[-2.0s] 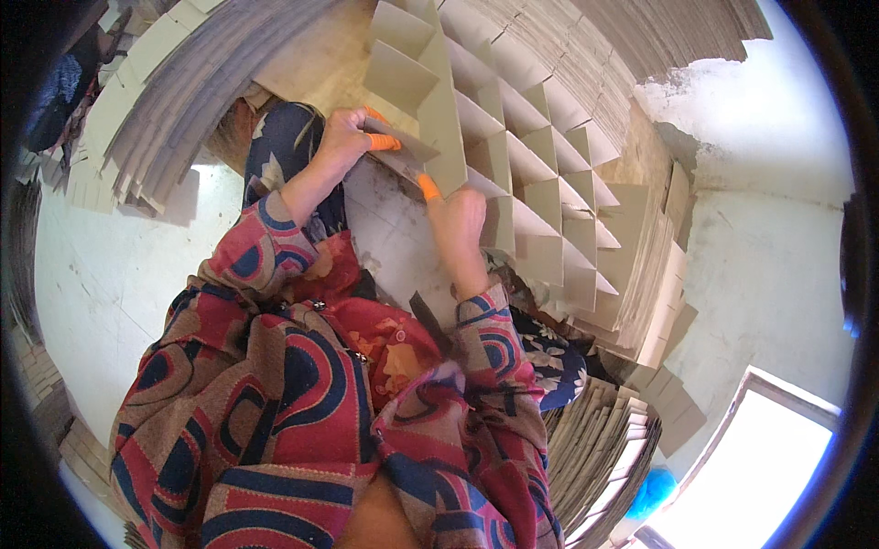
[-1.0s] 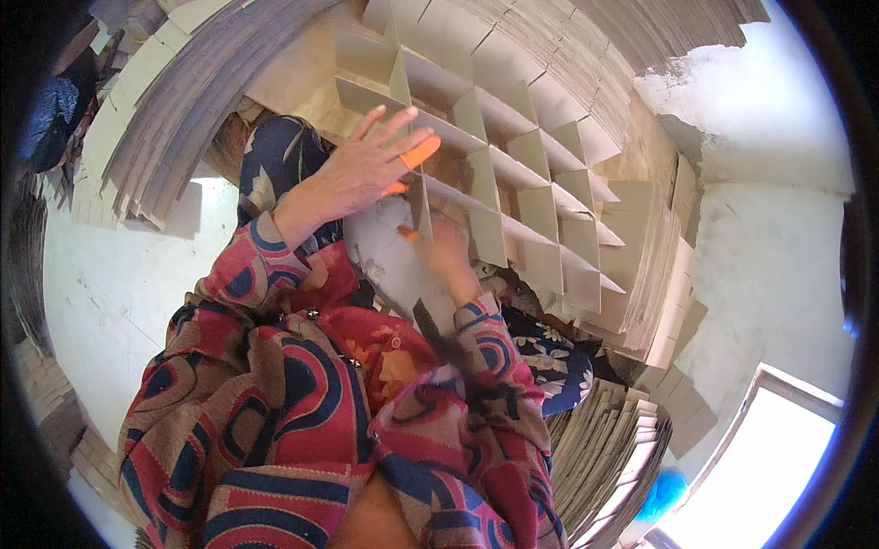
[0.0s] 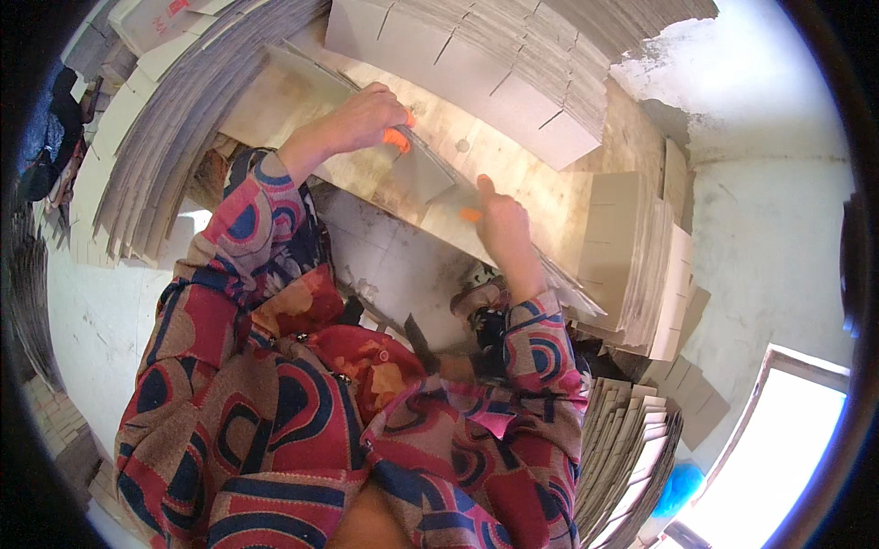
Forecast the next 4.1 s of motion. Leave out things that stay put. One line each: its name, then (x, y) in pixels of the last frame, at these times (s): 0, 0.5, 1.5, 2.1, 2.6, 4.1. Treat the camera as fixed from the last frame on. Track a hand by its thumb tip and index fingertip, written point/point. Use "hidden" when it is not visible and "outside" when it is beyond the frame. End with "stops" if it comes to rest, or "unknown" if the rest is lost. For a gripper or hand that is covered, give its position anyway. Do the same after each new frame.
assembled cardboard divider grid: (437, 173) (445, 146) (189, 82) (254, 35) hidden hidden
short slotted cardboard strip: (608, 247) (608, 247) (608, 247) (615, 258) (700, 206) (645, 175)
long slotted cardboard strip: (460, 75) (460, 75) (460, 75) (460, 75) (460, 75) (487, 123)
left hand: (395, 144)/(417, 113) (396, 139)/(413, 126) (151, 83)/(159, 56) (252, 77)/(256, 63) (369, 87)/(371, 69) (526, 142)/(535, 141)
right hand: (470, 211)/(484, 196) (513, 210)/(523, 190) (620, 288)/(626, 281) (618, 278)/(627, 277) (652, 264)/(660, 268) (607, 218)/(641, 211)

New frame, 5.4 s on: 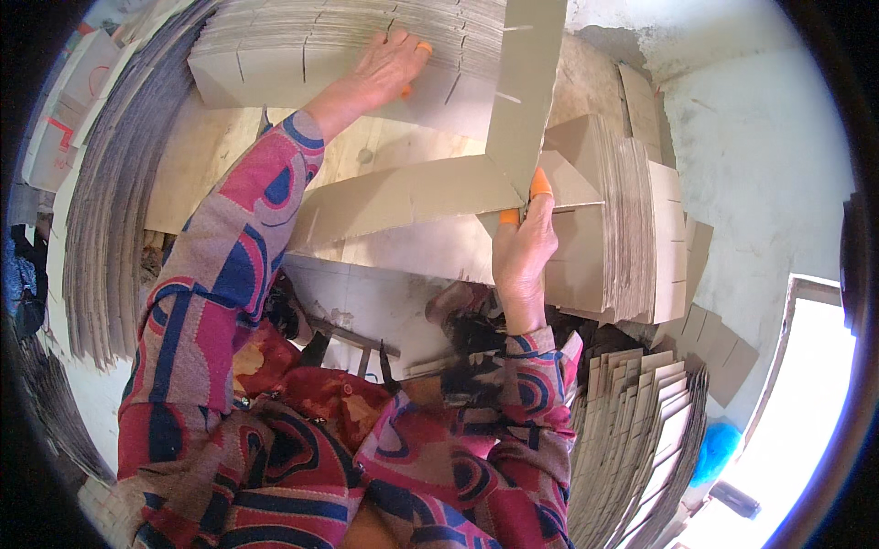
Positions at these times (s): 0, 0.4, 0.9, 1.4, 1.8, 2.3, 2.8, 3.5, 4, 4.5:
short slotted cardboard strip: (522, 110) (523, 115) (526, 106) (523, 134) (525, 144) (505, 124) (511, 124) (512, 137) (512, 164) (509, 164)
long slotted cardboard strip: (412, 192) (414, 198) (418, 211) (420, 212) (404, 238) (413, 237) (412, 239) (410, 240) (409, 256) (406, 257)
long slotted cardboard strip: (343, 77) (358, 88) (374, 97) (401, 128) (407, 190) (409, 175) (408, 177) (411, 183) (407, 209) (402, 209)
long slotted cardboard strip: hidden hidden (348, 73) (348, 73) (348, 73) (345, 72) (349, 82) (364, 86) (368, 100) (367, 107)
left hand: (406, 78)/(419, 51) (419, 76)/(424, 71) (442, 88)/(444, 88) (480, 146)/(480, 140) (416, 76)/(421, 42) (396, 73)/(408, 58) (408, 71)/(412, 66) (441, 72)/(451, 70) (433, 89)/(439, 90) (431, 89)/(441, 85)
right hand: (503, 204)/(537, 172) (514, 212)/(553, 161) (514, 224)/(547, 174) (507, 228)/(540, 178) (518, 263)/(541, 215) (513, 253)/(529, 202) (512, 256)/(532, 209) (511, 261)/(528, 206) (514, 284)/(530, 233) (512, 278)/(529, 226)

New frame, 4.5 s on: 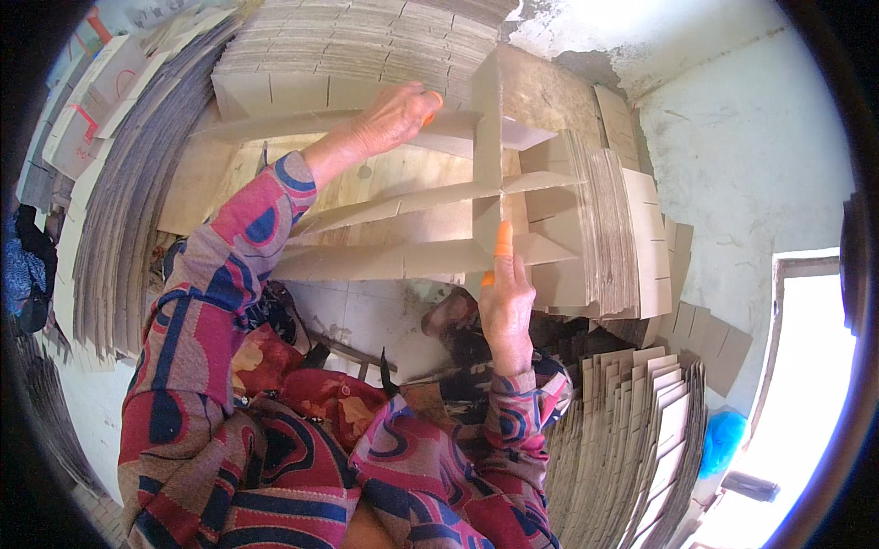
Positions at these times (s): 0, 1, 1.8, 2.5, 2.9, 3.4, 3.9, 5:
short slotted cardboard strip: (488, 167) (475, 205) (479, 209) (471, 207) (472, 218) stops
long slotted cardboard strip: (401, 261) (392, 276) (393, 275) (383, 264) (375, 250) (376, 253) stops
long slotted cardboard strip: (398, 205) (393, 228) (394, 229) (377, 216) (364, 191) stops
long slotted cardboard strip: (368, 126) (360, 169) (362, 167) (355, 156) (352, 146) stops
long slotted cardboard strip: (346, 93) (346, 93) (346, 93) (360, 110) (351, 100) stops
short slotted cardboard strip: (554, 222) (554, 222) (554, 222) (554, 222) (554, 222) (551, 221) (604, 205) (435, 201)
left hand: (421, 112)/(430, 108) (420, 163)/(424, 162) (421, 171)/(456, 164) (317, 292)/(310, 239) (289, 240)/(280, 234) (404, 250)/(410, 179) (333, 257)/(338, 219) (372, 253)/(368, 245)
right hand: (498, 275)/(509, 223) (487, 294)/(495, 249) (490, 295)/(500, 252) (507, 272)/(502, 237) (534, 256)/(539, 237) (568, 260)/(592, 240) (602, 251)/(614, 248) (476, 253)/(493, 204)

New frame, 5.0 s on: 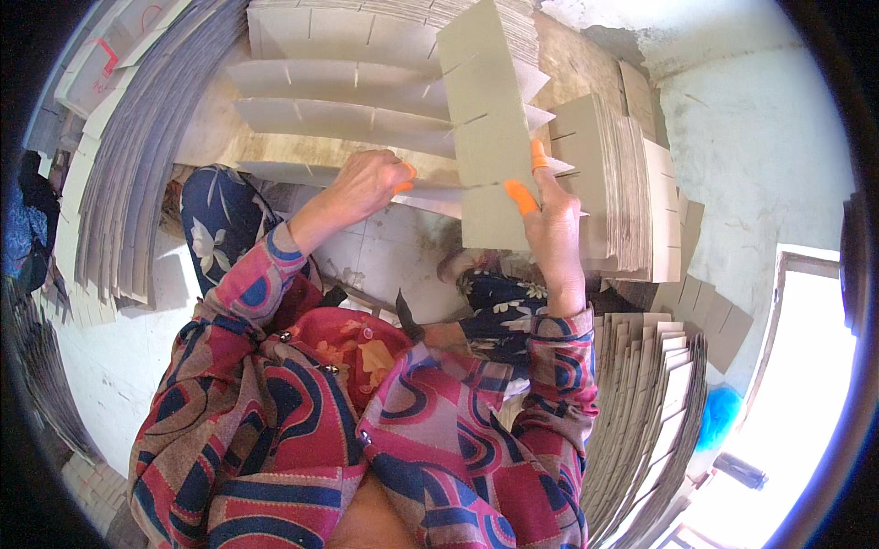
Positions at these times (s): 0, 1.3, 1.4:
short slotted cardboard strip: (488, 130) (456, 127) (454, 133)
right hand: (517, 189)/(536, 143) (488, 187)/(492, 148) (482, 193)/(487, 152)

